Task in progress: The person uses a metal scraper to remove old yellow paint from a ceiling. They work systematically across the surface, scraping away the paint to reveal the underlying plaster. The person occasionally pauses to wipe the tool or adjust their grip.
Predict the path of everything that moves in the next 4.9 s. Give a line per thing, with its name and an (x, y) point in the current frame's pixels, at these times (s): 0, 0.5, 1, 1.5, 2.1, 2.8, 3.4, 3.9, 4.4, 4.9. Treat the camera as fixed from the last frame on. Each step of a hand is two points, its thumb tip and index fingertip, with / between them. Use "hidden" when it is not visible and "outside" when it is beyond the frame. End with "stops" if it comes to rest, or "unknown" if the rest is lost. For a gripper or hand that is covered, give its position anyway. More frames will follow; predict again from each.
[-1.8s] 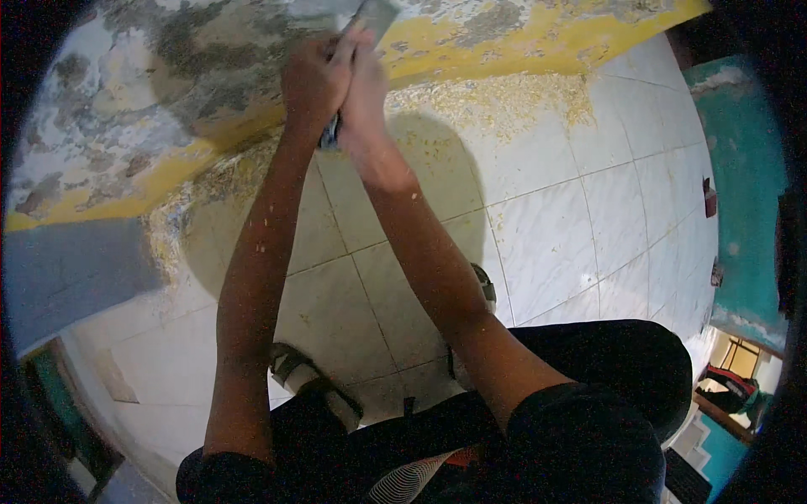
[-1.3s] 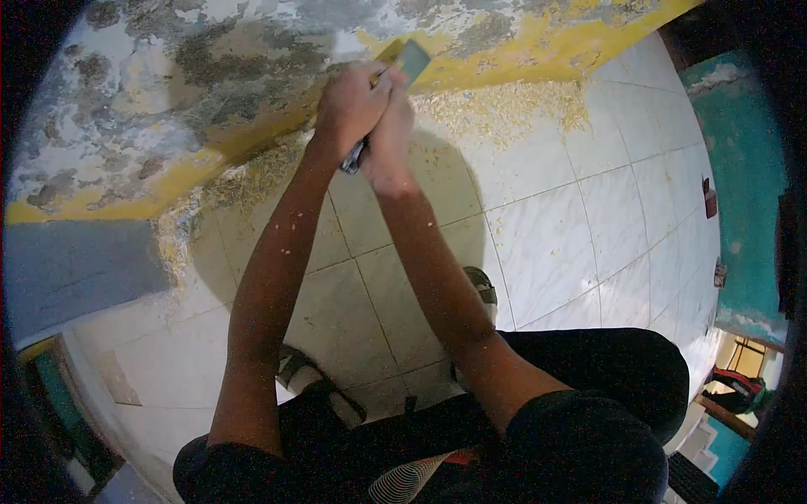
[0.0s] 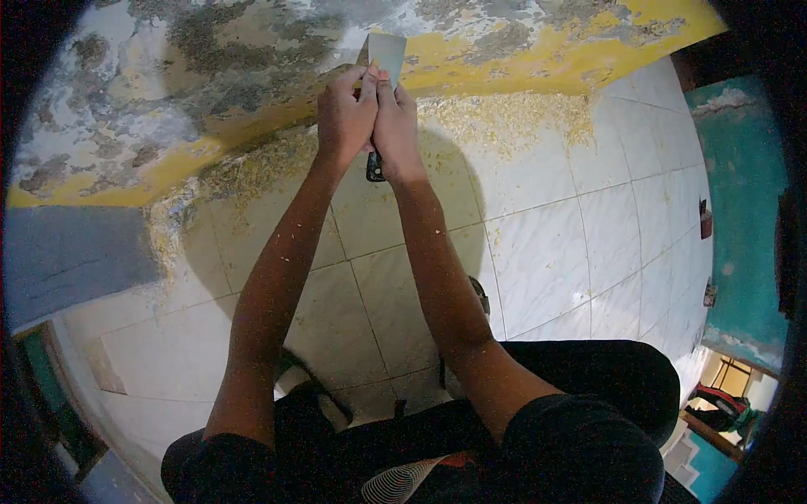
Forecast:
metal scraper with black handle: (385, 67) (395, 65) (398, 64) (398, 64) (391, 64) (396, 19) (383, 56) (388, 67) stops
left hand: (375, 71)/(376, 75) (387, 68)/(389, 77) (391, 69)/(394, 78) (391, 67)/(392, 76) (379, 67)/(377, 71) outside/(417, 2) (374, 59)/(372, 71) (380, 68)/(377, 85) (380, 73)/(376, 88) (387, 66)/(376, 86)
right hand: (387, 72)/(363, 90) (395, 73)/(382, 89) (400, 73)/(386, 89) (401, 72)/(391, 86) (391, 70)/(378, 92) (428, 3)/(398, 25) (384, 69)/(372, 80) (387, 78)/(373, 88) (390, 79)/(375, 84) (394, 73)/(373, 89)

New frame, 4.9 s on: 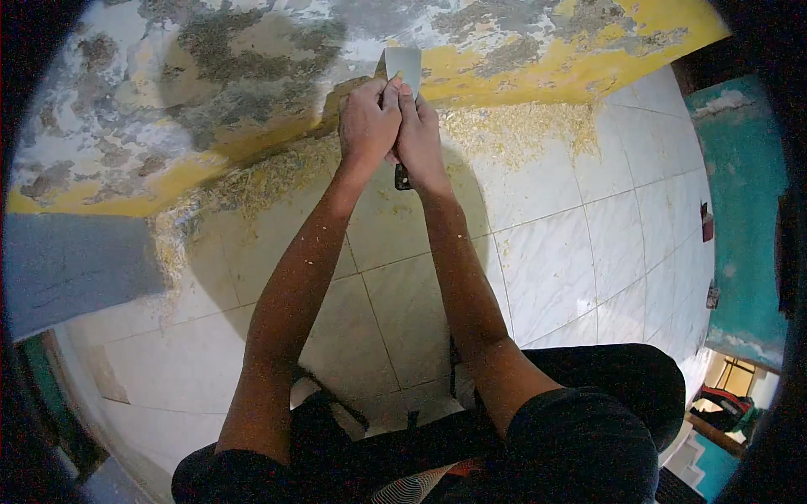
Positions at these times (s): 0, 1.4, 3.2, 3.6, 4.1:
metal scraper with black handle: (402, 77) (408, 73) (398, 79) (390, 74) (436, 67)
left hand: (400, 79)/(388, 99) (405, 77)/(398, 85) (393, 79)/(386, 95) (393, 71)/(379, 81) (440, 68)/(425, 73)
right hand: (408, 86)/(386, 102) (413, 87)/(387, 103) (403, 90)/(375, 110) (386, 84)/(368, 93) (440, 80)/(415, 80)

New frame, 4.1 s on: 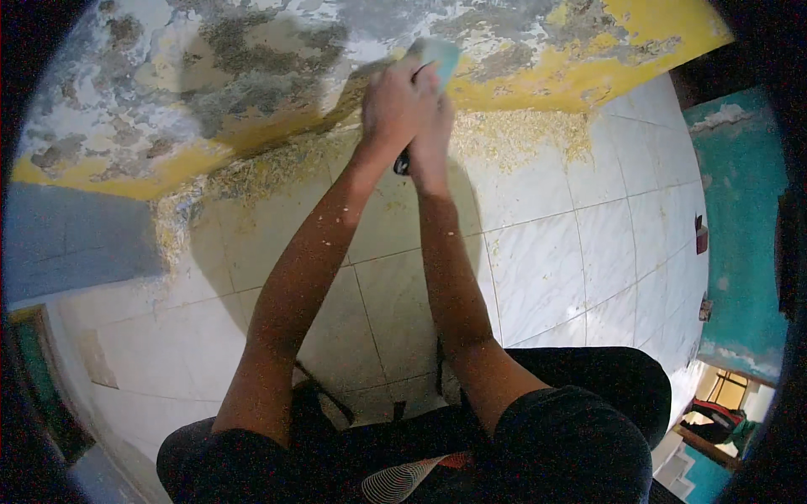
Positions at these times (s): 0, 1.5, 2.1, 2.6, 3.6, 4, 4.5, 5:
metal scraper with black handle: (432, 71) (405, 85) (401, 78) (446, 75) (401, 87) (395, 85) (459, 68) (486, 89)
left hand: (436, 72)/(422, 76) (400, 85)/(394, 100) (390, 80)/(382, 92) (445, 74)/(430, 83) (396, 88)/(392, 103) (392, 88)/(385, 99) (453, 73)/(440, 75) (487, 81)/(473, 77)
right hand: (435, 82)/(413, 82) (408, 93)/(399, 103) (403, 89)/(379, 96) (443, 83)/(417, 87) (406, 95)/(393, 101) (398, 92)/(382, 110) (459, 83)/(440, 77) (487, 86)/(487, 85)

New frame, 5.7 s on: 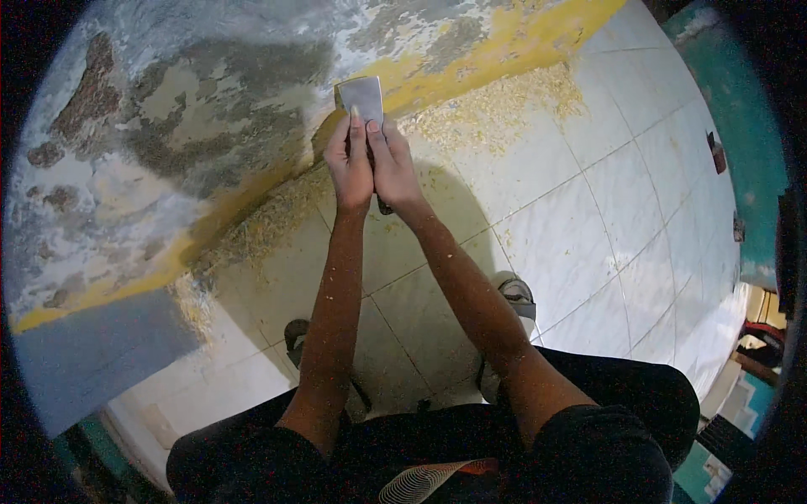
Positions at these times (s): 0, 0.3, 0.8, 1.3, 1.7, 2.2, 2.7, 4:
metal scraper with black handle: (364, 110) (364, 114) (359, 109) (346, 72) (368, 113) (362, 114) (359, 113) (367, 117)
left hand: (359, 120)/(371, 121) (356, 123)/(365, 128) (352, 117)/(363, 124) (353, 63)/(354, 62) (363, 119)/(372, 125) (357, 120)/(370, 130) (354, 118)/(356, 129) (362, 120)/(369, 129)
right hand: (376, 127)/(364, 122) (371, 130)/(364, 141) (369, 124)/(360, 137) (353, 82)/(344, 80) (378, 125)/(365, 138) (372, 124)/(363, 143) (364, 129)/(353, 135) (374, 127)/(356, 131)

